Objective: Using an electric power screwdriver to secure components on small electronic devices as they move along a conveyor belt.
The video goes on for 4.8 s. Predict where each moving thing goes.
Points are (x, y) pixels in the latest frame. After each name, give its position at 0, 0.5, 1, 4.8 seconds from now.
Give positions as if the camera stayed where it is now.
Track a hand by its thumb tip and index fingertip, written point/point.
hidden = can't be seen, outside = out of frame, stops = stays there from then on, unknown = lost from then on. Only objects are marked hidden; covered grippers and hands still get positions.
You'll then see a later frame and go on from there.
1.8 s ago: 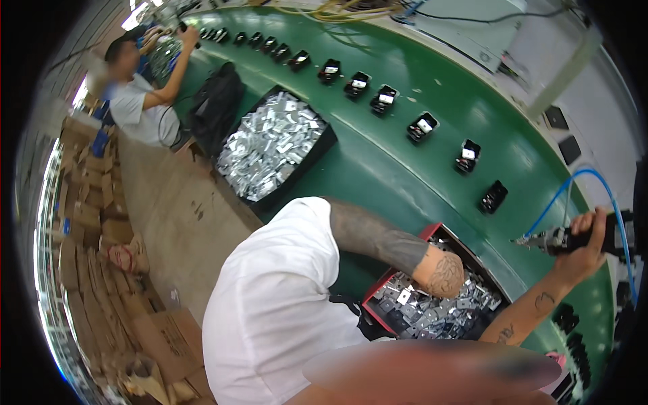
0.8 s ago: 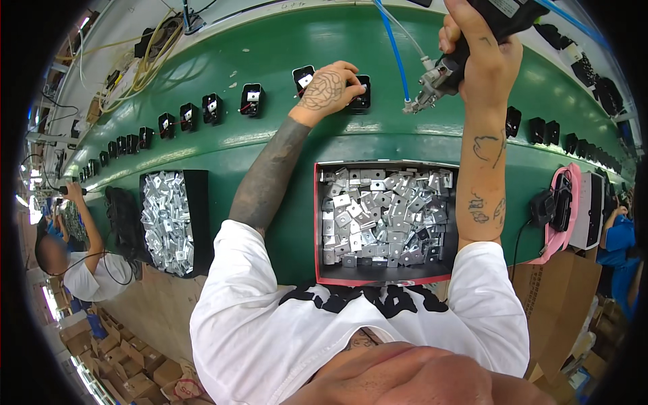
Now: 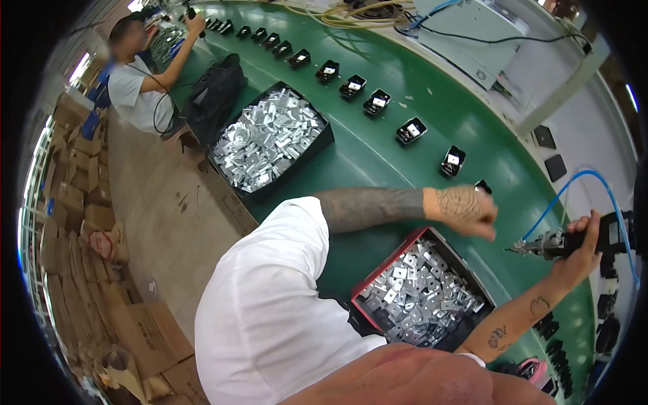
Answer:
black electric screwdriver with blue hose: (582, 240) (581, 215) stops
small silver metal bracket: (481, 190) (475, 179) stops
left hand: (485, 235)/(479, 226) (464, 258)/(462, 260) (460, 259)/(459, 260) unknown
right hand: (594, 213)/(593, 204) (577, 245)/(582, 236) (523, 237)/(521, 237) (520, 233)/(518, 235)

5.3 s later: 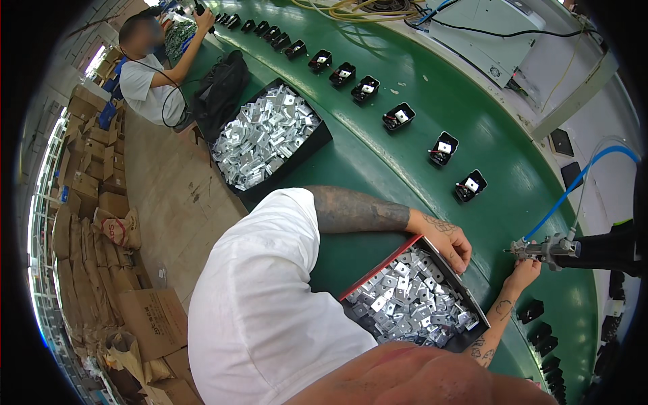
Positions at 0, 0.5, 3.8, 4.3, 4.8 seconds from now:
right hand: (527, 251)/(529, 246) (530, 250)/(530, 246) (523, 232)/(517, 238) stops

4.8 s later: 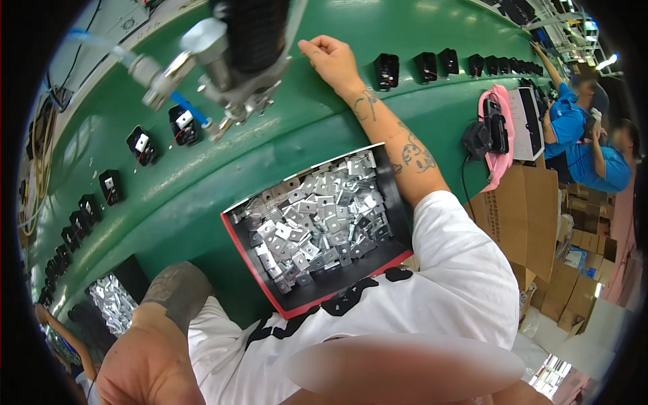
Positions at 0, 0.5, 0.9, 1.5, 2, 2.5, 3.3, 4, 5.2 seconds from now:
right hand: (305, 47)/(307, 57) (324, 48)/(322, 53) (309, 60)/(308, 57) (287, 69)/(293, 71) (311, 63)/(309, 64) (317, 42)/(310, 48) (314, 54)/(309, 59) (305, 60)/(300, 63) (280, 60)/(281, 70)

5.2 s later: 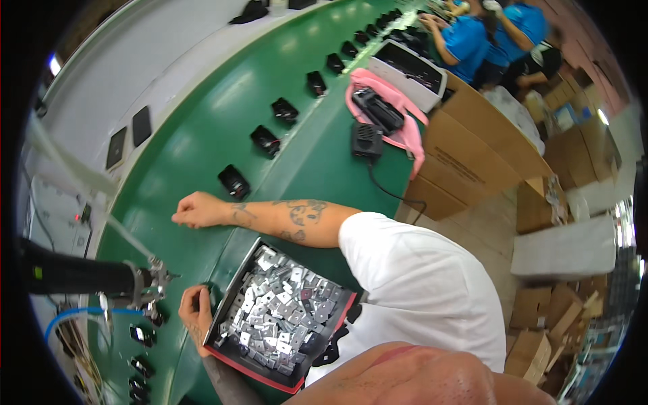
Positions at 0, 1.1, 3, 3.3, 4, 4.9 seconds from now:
black electric screwdriver with blue hose: (86, 277) (86, 277) (86, 277) (86, 277) (86, 277) (87, 259)
left hand: (206, 292)/(207, 290) (197, 293)/(198, 290) (201, 303)/(206, 295) (200, 305)/(206, 294) (205, 294)/(209, 284) (206, 284)/(211, 275)
right hand: (179, 217)/(186, 222) (183, 221)/(189, 222) (183, 222)/(189, 223) (182, 223)/(189, 224) (178, 174)/(178, 177) (73, 219)/(70, 202)

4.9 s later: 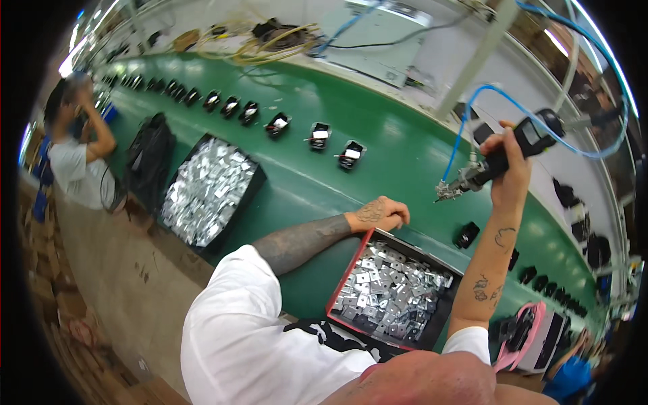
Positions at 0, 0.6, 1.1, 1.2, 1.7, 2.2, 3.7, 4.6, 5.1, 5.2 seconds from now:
black electric screwdriver with blue hose: (503, 157) (562, 226) (563, 209) (558, 202) (510, 183) (482, 191) (461, 190) (465, 200) (469, 222) (468, 223)
black plastic device housing: (466, 235) (466, 235) (451, 216) (438, 205) (412, 212) (416, 208) (418, 213) (417, 213) (413, 192) (413, 192)
left hand: (396, 220)/(405, 224) (447, 239)/(470, 216) (443, 229)/(451, 209) (435, 223)/(445, 200) (408, 228)/(417, 196) (414, 227)/(419, 193) (414, 229)/(424, 196) (411, 227)/(422, 197) (405, 209)/(414, 196) (399, 258)/(407, 253)
right hand: (505, 132)/(503, 120) (548, 187)/(544, 192) (526, 185)/(531, 178) (521, 178)/(525, 171) (487, 153)/(489, 151) (481, 163)/(477, 163) (477, 178)/(482, 181) (498, 145)/(498, 148) (504, 155)/(501, 160) (498, 152)/(496, 157)

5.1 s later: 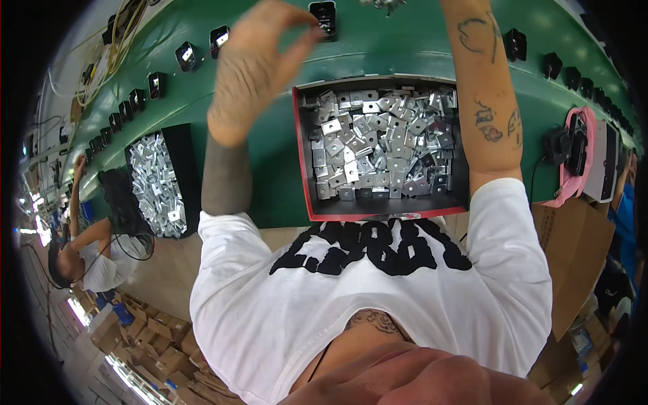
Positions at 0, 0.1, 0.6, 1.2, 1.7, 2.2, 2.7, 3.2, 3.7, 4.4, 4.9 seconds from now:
black electric screwdriver with blue hose: (388, 4) (381, 5) outside outside outside outside outside outside outside outside outside
black plastic device housing: (484, 33) (484, 33) (484, 33) (484, 33) (484, 33) (461, 31) (451, 16) (315, 22) (340, 34) (339, 32) (355, 28)
small silver metal bracket: hidden hidden (394, 116) (311, 18) (294, 12) stops
left hand: (315, 45)/(311, 24) (356, 107)/(362, 94) (369, 129)/(369, 124) (308, 25)/(304, 17) outside (455, 49)/(473, 15) (440, 27)/(460, 1) (319, 35)/(318, 15) (357, 50)/(342, 23) (359, 53)/(337, 15) (370, 54)/(349, 13)

